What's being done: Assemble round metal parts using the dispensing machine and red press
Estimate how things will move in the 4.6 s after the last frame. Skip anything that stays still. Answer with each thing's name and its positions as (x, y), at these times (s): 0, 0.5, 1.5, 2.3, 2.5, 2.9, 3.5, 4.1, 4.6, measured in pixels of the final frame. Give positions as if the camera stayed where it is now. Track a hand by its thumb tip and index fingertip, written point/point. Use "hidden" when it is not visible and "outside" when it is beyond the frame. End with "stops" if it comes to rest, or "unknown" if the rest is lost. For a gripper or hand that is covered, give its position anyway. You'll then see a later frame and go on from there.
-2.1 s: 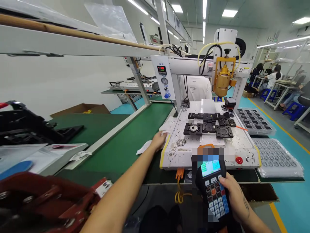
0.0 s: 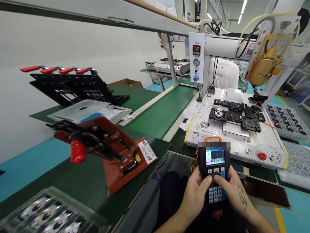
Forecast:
left hand: (213, 174)/(215, 164) (212, 174)/(214, 163) (212, 174)/(213, 161) (212, 174)/(213, 161) (211, 173)/(213, 161) (212, 173)/(213, 161) (208, 172)/(211, 162) (207, 170)/(210, 162) (206, 167)/(209, 159)

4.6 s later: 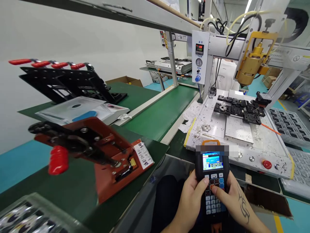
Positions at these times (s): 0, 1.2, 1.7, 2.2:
black handheld teach pendant: (213, 180) hidden hidden (206, 170)

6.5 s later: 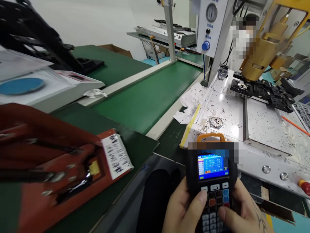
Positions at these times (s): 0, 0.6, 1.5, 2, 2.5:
black handheld teach pendant: (213, 190) (218, 202) (221, 205) (221, 206) (222, 201)
left hand: (205, 188)/(206, 172) (212, 205)/(215, 179) (217, 211)/(219, 185) (216, 207)/(218, 185) (216, 203)/(217, 180)
right hand: (216, 209)/(210, 172) (216, 216)/(216, 182) (218, 215)/(218, 185) (217, 215)/(218, 186) (218, 211)/(218, 181)

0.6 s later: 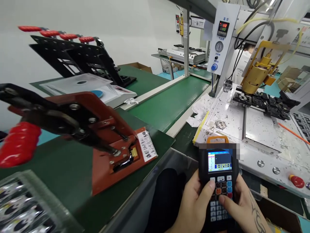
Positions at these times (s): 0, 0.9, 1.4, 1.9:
right hand: (218, 193)/(219, 171) (219, 190)/(220, 172) (219, 189)/(220, 173) (219, 185)/(220, 169)

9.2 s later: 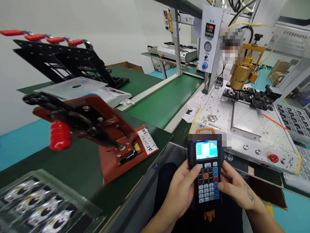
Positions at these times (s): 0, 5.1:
round metal watch case: (212, 118) (206, 111)
left hand: (200, 162)/(202, 155) (209, 117)/(207, 112)
right hand: (217, 184)/(209, 161) (239, 185)/(227, 174)

